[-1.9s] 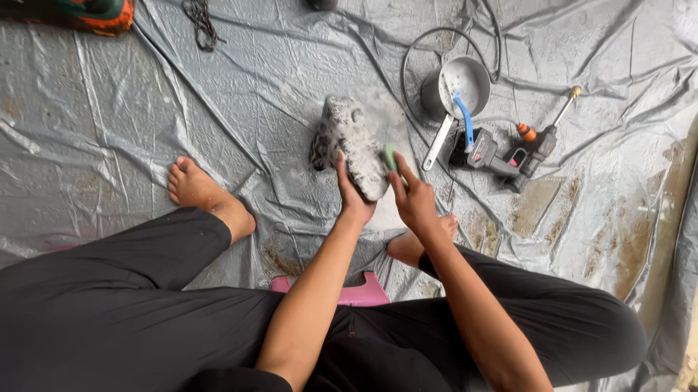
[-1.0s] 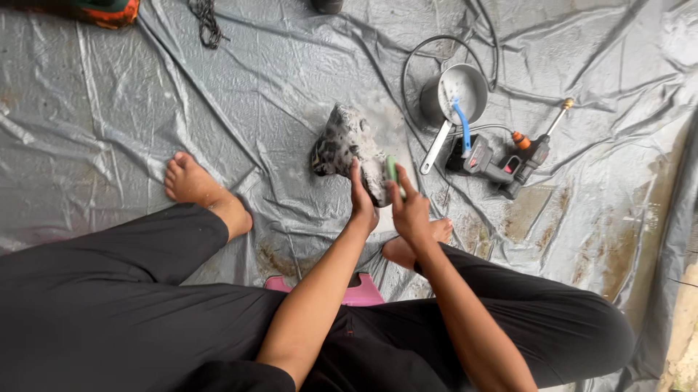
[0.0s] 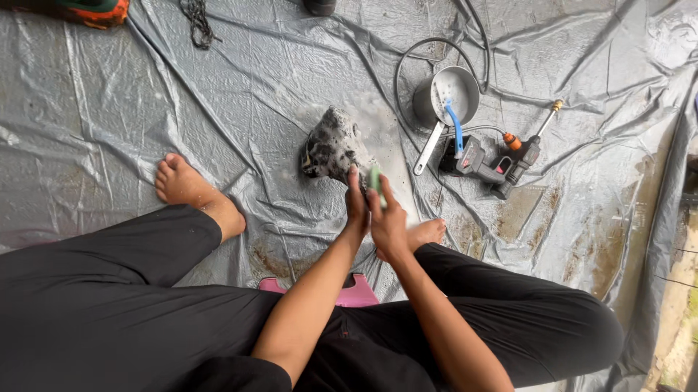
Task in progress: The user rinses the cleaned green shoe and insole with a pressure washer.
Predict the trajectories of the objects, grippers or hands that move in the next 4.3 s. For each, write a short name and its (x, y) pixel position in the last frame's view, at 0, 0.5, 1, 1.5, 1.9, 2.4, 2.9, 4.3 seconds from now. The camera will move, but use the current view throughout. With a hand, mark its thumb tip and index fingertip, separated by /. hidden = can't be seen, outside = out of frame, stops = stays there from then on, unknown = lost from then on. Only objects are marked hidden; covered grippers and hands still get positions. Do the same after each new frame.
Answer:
soapy black shoe: (336, 149) (336, 151) (337, 150) (335, 156) (339, 153) (345, 141) (349, 138) (370, 149)
green scrub brush: (374, 179) (364, 162) (357, 178) (364, 156) (361, 154) (370, 172) (376, 168) (402, 110)
left hand: (356, 166)/(372, 175) (371, 177)/(354, 163) (323, 161)/(349, 158) (320, 165)/(345, 159) (329, 147)/(356, 161) (327, 141)/(358, 146) (331, 138)/(359, 138) (377, 196)/(352, 133)
right hand: (376, 182)/(385, 165) (358, 173)/(364, 156) (361, 193)/(361, 174) (359, 168)/(364, 149) (369, 161)/(366, 148) (374, 194)/(377, 170) (376, 187)/(382, 163) (377, 122)/(384, 123)

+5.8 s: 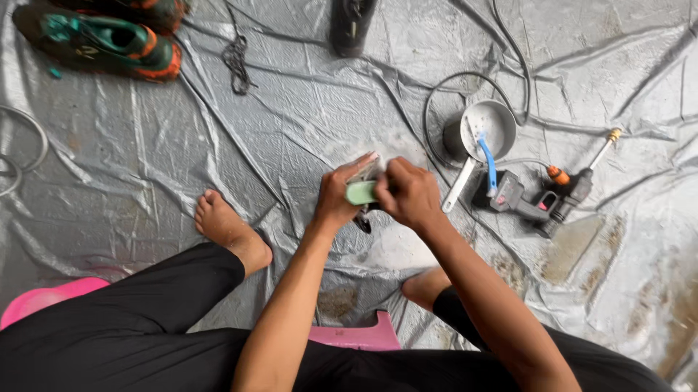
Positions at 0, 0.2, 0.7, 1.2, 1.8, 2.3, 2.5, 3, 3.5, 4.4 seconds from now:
soapy black shoe: (365, 180) (370, 201) (361, 206) (370, 178) (367, 178) (366, 176) (370, 174) (365, 176) (368, 181) (383, 205)
green scrub brush: (361, 193) (370, 178) (366, 183) (400, 170) (409, 170) (404, 178) (426, 160) (411, 152) (394, 163) (409, 180)
left hand: (379, 188)/(374, 155) (380, 188)/(377, 153) (384, 179)/(378, 151) (388, 184)/(389, 163) (390, 190)/(392, 178) (385, 188)/(381, 172) (383, 184)/(379, 163) (372, 186)/(370, 167) (374, 185)/(367, 165) (387, 223)/(388, 201)
right hand: (377, 177)/(390, 184) (392, 163)/(401, 169) (388, 164)/(396, 170) (420, 154)/(429, 162) (428, 155)/(438, 163) (416, 164)/(425, 173) (447, 149)/(454, 159) (429, 142)/(431, 154) (407, 152)/(409, 164) (408, 171)/(402, 191)

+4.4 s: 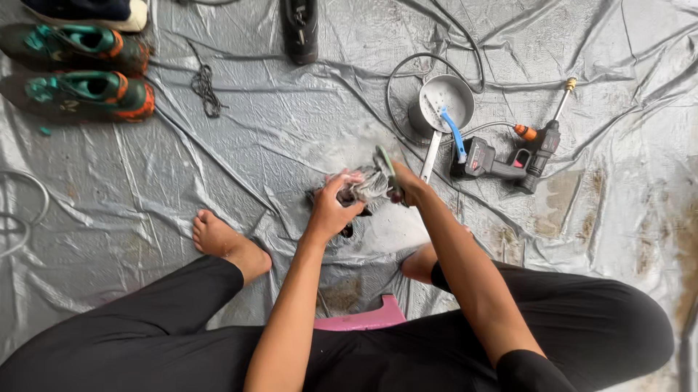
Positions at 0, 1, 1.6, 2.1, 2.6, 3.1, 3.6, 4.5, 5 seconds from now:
soapy black shoe: (362, 189) (344, 172) (338, 189) (341, 176) (336, 188) (343, 193) (337, 195) stops
green scrub brush: (385, 163) (363, 140) (333, 166) (349, 155) (361, 177) (351, 197) (363, 187) (355, 191) (346, 188)
left hand: (365, 201)/(362, 181) (354, 181)/(317, 134) (351, 201)/(319, 165) (350, 194)/(337, 150) (361, 205)/(331, 171) (368, 212)/(341, 178) (354, 218)/(330, 177) (364, 220)/(344, 174) (357, 208)/(324, 172)
right hand: (381, 155)/(381, 177) (369, 135)/(365, 141) (334, 167)/(353, 166) (353, 145)/(368, 150) (359, 170)/(383, 165) (346, 193)/(372, 178) (361, 178)/(375, 187) (350, 186)/(381, 173) (341, 186)/(370, 180)

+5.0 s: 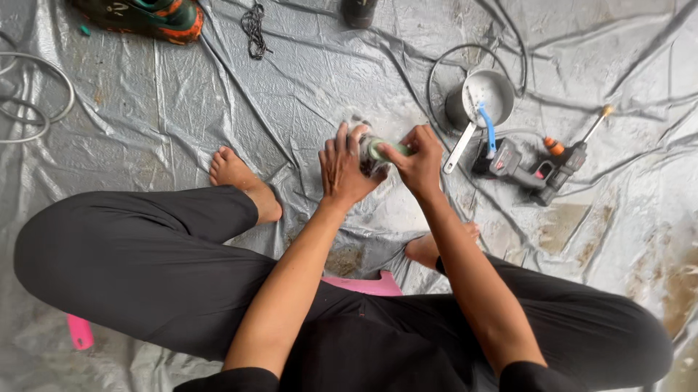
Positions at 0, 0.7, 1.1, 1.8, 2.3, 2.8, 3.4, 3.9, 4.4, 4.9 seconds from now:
soapy black shoe: (369, 155) (355, 158) (349, 166) (348, 172) (356, 157) (355, 163) (352, 162) (352, 162) (365, 155) (374, 159)
green scrub brush: (381, 150) (366, 154) (362, 165) (346, 156) (358, 157) (368, 164) (358, 161) (364, 161) (362, 150) (356, 167)
left hand: (387, 173)/(364, 129) (365, 181)/(336, 136) (357, 194)/(319, 164) (364, 192)/(357, 150) (366, 185)/(350, 144) (363, 192)/(350, 147) (365, 186)/(346, 147) (365, 185)/(346, 145) (369, 182)/(355, 141) (365, 193)/(356, 148)
right hand: (377, 146)/(407, 147) (370, 149)/(385, 168) (360, 160)/(373, 179) (350, 148)/(368, 164) (364, 155)/(378, 172) (374, 158)/(383, 179) (366, 155)/(378, 175) (372, 156)/(381, 177) (370, 142)/(380, 163) (367, 154)/(374, 173)

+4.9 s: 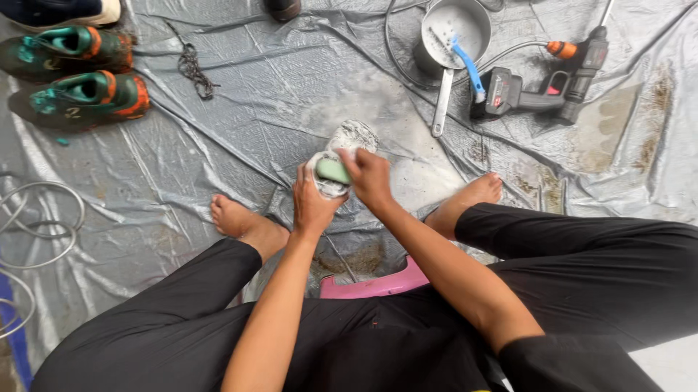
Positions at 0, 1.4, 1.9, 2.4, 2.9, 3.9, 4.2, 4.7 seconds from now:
soapy black shoe: (342, 158) (346, 165) (342, 174) (346, 174) (345, 171) (344, 167) (345, 167) (346, 174)
green scrub brush: (332, 170) (369, 176) (349, 152) (358, 157) (358, 156) (373, 168) (372, 163) (341, 143)
left hand: (347, 196)/(320, 155) (351, 210)/(327, 173) (353, 209)/(328, 175) (355, 209)/(332, 176) (352, 209)/(327, 176) (353, 210)/(325, 179) (357, 208)/(326, 176) (362, 208)/(339, 178)
right hand: (338, 153)/(353, 168) (386, 169)/(387, 181) (365, 145)/(364, 154) (375, 151)/(375, 160) (376, 150)/(376, 160) (388, 161)/(390, 171) (390, 154)/(391, 165) (353, 132)/(353, 142)

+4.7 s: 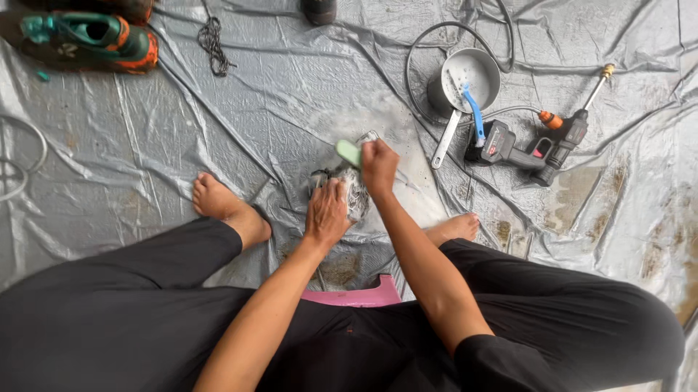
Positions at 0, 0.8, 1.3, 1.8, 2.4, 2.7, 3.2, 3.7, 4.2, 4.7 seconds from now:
soapy black shoe: (351, 183) (356, 182) (353, 186) (347, 175) (344, 181) (368, 184) (348, 153) (343, 154) (342, 154) (333, 152)
green scrub brush: (349, 152) (388, 164) (339, 176) (378, 167) (349, 169) (390, 163) (376, 152) (368, 172) (368, 171) (338, 172)
left hand: (359, 219)/(343, 186) (354, 231)/(350, 184) (348, 211)/(344, 188) (346, 201)/(342, 190) (344, 206)/(347, 189) (353, 216)/(355, 189) (354, 190)/(321, 159) (345, 176)/(308, 162) (333, 161)/(318, 169) (306, 154)/(305, 167)
right hand: (363, 145)/(360, 155) (404, 158)/(406, 169) (354, 157)/(359, 166) (396, 155)/(402, 165) (368, 156)/(374, 165) (411, 159)/(411, 172) (392, 152)/(390, 165) (386, 169)/(384, 179) (385, 166)/(384, 177) (347, 156)/(353, 166)

